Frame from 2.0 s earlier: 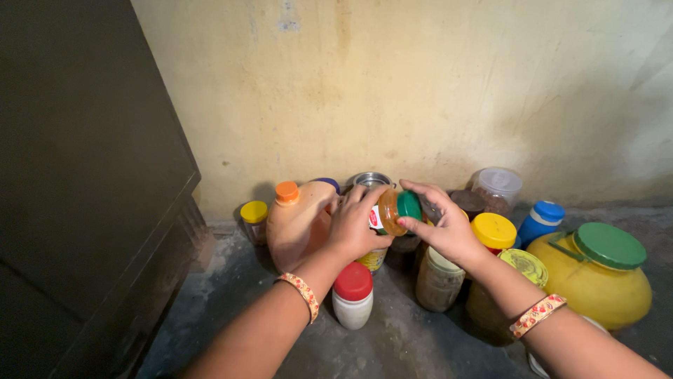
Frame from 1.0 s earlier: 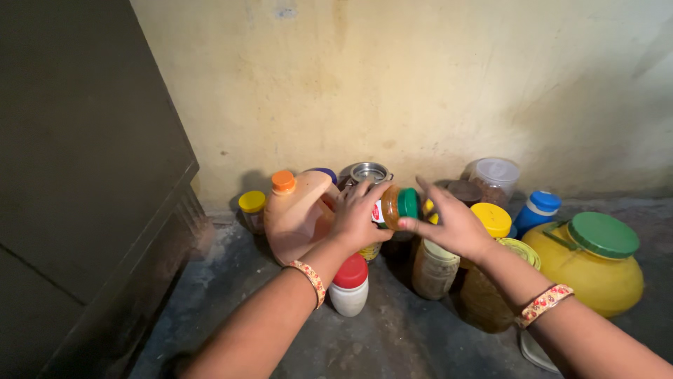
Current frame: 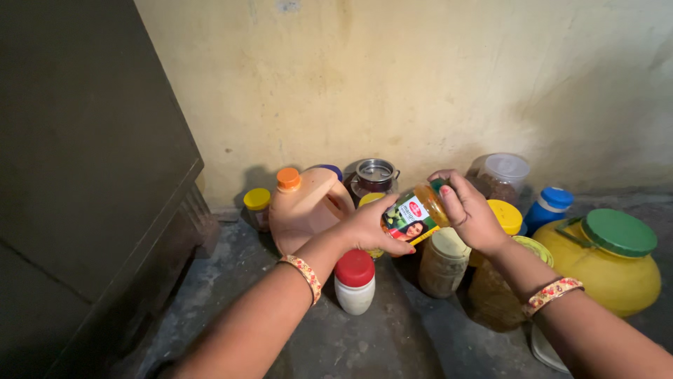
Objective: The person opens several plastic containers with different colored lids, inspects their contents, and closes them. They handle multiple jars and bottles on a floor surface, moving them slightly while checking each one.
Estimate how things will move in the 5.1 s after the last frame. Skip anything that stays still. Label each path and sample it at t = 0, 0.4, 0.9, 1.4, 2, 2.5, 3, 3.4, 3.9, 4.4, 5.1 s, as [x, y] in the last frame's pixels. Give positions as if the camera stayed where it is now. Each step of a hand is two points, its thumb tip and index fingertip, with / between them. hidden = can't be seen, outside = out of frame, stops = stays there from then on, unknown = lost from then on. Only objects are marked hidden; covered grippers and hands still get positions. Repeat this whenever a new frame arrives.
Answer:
small pickle jar with green lid: [414, 215] [410, 210] [403, 237] [392, 266] [387, 271] [392, 272] [394, 282] stops
clear jar of beige powder: [443, 266] [443, 266] [443, 266] [443, 266] [443, 266] [443, 266] [441, 266] [447, 268] [453, 230] [443, 211] [407, 222]
cream plastic jar lid: [451, 243] [451, 243] [451, 243] [451, 243] [451, 243] [451, 243] [443, 242] [445, 244] [456, 205] [450, 188] [414, 203]
left hand: [410, 252]/[411, 209] [415, 246]/[392, 200] [406, 229]/[403, 223] [386, 265]/[394, 244] [383, 275]/[391, 261] [384, 276]/[392, 261] [419, 276]/[422, 250] [436, 288]/[427, 255] [476, 245]/[444, 203] [463, 228]/[434, 180] [413, 244]/[398, 187]
right hand: [443, 190]/[434, 182] [431, 181]/[433, 171] [407, 206]/[418, 201] [399, 275]/[401, 239] [390, 299]/[397, 265] [397, 299]/[404, 267] [432, 262]/[442, 228] [434, 258]/[448, 230] [435, 218]/[464, 193] [432, 207]/[452, 172] [398, 222]/[420, 179]

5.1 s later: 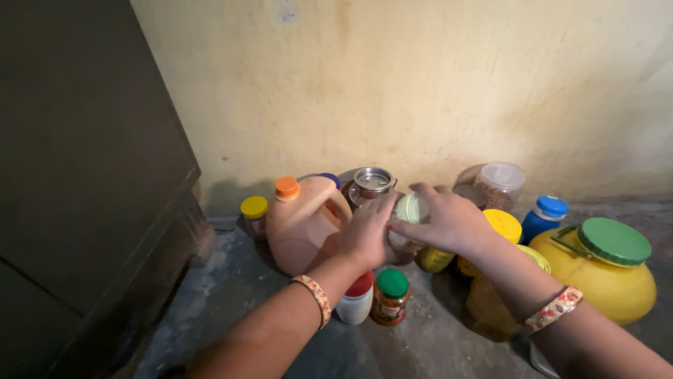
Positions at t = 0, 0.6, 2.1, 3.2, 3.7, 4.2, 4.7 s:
clear jar of beige powder: [405, 231] [395, 229] [391, 215] [399, 218] [392, 219] [391, 231] [393, 235]
cream plastic jar lid: [412, 211] [408, 220] [443, 224] [437, 241] [427, 241] [396, 284] [395, 280]
left hand: [410, 252]/[395, 195] [405, 263]/[398, 198] [402, 246]/[385, 183] [400, 246]/[395, 182] [399, 245]/[385, 186] [397, 261]/[387, 199] [393, 260]/[392, 201]
right hand: [395, 230]/[417, 187] [399, 248]/[385, 193] [455, 197]/[433, 202] [456, 219]/[428, 219] [444, 228]/[432, 224] [408, 269]/[402, 265] [396, 265]/[411, 222]

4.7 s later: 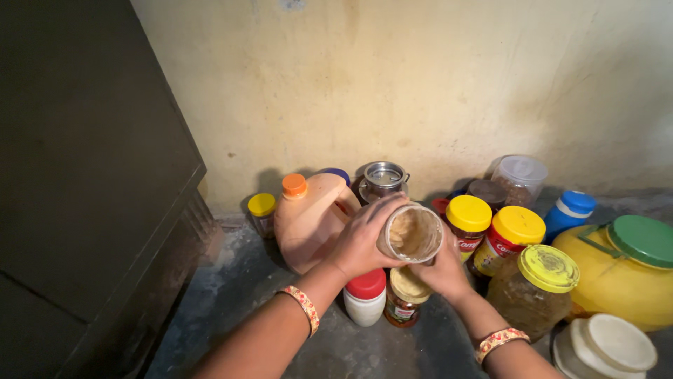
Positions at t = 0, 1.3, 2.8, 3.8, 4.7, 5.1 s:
clear jar of beige powder: [407, 234] [441, 215] [457, 218] [458, 218] [449, 214] [452, 213]
left hand: [407, 260]/[406, 198] [417, 242]/[405, 209] [416, 190]/[399, 193] [407, 180]/[394, 187] [443, 210]/[435, 206] [453, 223]/[437, 204]
right hand: [410, 262]/[426, 217] [426, 233]/[458, 195] [437, 235]/[489, 200] [431, 234]/[485, 202] [417, 233]/[470, 196] [421, 232]/[474, 198]

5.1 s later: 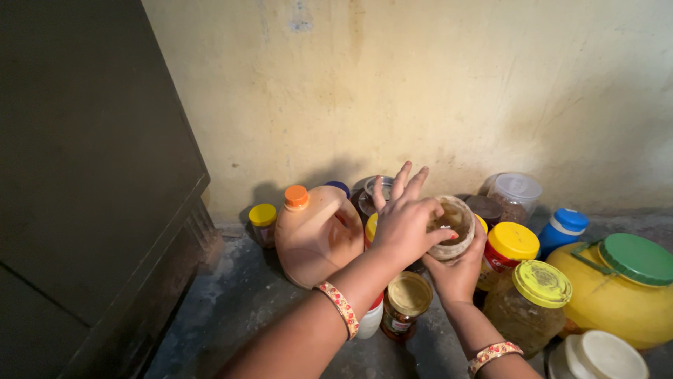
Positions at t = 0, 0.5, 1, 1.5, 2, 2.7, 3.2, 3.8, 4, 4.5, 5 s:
clear jar of beige powder: [450, 228] [447, 226] [456, 217] [437, 205] [410, 222] [403, 232] [409, 241] [411, 241] [408, 242] [431, 235] [439, 235]
cream plastic jar lid: [409, 294] [409, 294] [409, 294] [409, 294] [409, 294] [414, 294] [459, 243] [444, 227] [436, 232] [453, 213] [462, 218]
left hand: [451, 238]/[436, 219] [443, 214]/[412, 199] [423, 242]/[424, 198] [436, 248]/[412, 185] [424, 256]/[387, 201] [403, 271]/[377, 209] [399, 280]/[387, 213] [397, 283]/[392, 211] [394, 283]/[392, 211] [430, 271]/[407, 205] [441, 266]/[415, 206]
right hand: [420, 246]/[471, 215] [421, 245]/[471, 213] [426, 238]/[474, 206] [415, 230]/[447, 197] [435, 244]/[436, 237] [430, 290]/[431, 292] [473, 228]/[448, 222] [434, 215]/[440, 199] [428, 232]/[433, 203] [437, 219]/[430, 193] [438, 208]/[452, 186]

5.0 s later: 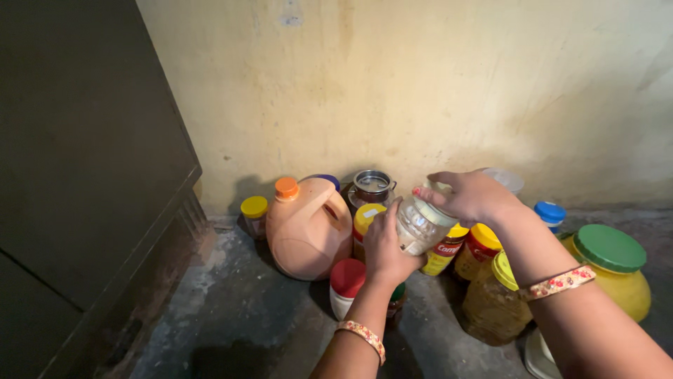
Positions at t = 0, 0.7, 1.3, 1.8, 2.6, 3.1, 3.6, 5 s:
clear jar of beige powder: [423, 224] [425, 229] [423, 235] [415, 228] [408, 226] [407, 224] [449, 270] [425, 328]
cream plastic jar lid: [435, 204] [440, 210] [436, 217] [425, 208] [414, 200] [407, 195] [441, 221] [433, 304]
left hand: [425, 255]/[400, 197] [426, 260]/[398, 207] [426, 265]/[399, 208] [425, 259]/[390, 205] [424, 253]/[386, 203] [427, 246]/[384, 203] [467, 269]/[432, 218] [429, 323]/[421, 276]
right hand: [421, 198]/[436, 177] [441, 238]/[418, 183] [422, 217]/[439, 195] [421, 230]/[413, 178] [404, 216]/[403, 186] [388, 212]/[396, 181] [425, 241]/[437, 205] [423, 283]/[429, 278]

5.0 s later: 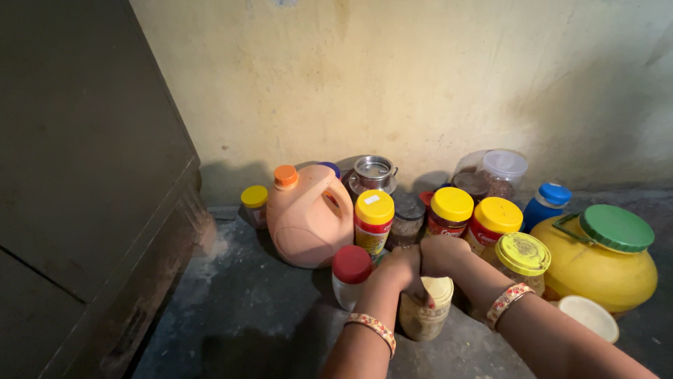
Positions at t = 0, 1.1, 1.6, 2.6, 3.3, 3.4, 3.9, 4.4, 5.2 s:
large clear jar of brown pickle: [506, 280] [514, 287] [515, 277] [539, 196] [502, 185] [485, 183] [420, 179] [402, 182] [395, 173]
stained lime-yellow jar lid: [523, 254] [541, 256] [533, 230] [589, 157] hidden hidden hidden hidden [494, 61]
left hand: [428, 307]/[420, 261] [493, 273]/[475, 225] [500, 292]/[483, 239] [522, 230]/[461, 177] [414, 217]/[415, 137] [400, 220]/[401, 139] [385, 226]/[377, 149] [382, 232]/[379, 157] [377, 232]/[364, 156]
right hand: [422, 267]/[428, 263] [484, 263]/[498, 228] [491, 258]/[509, 229] [483, 174]/[511, 154] [467, 209]/[440, 154] [459, 215]/[431, 162] [414, 208]/[417, 149] [418, 228]/[405, 162] [456, 175]/[448, 125]

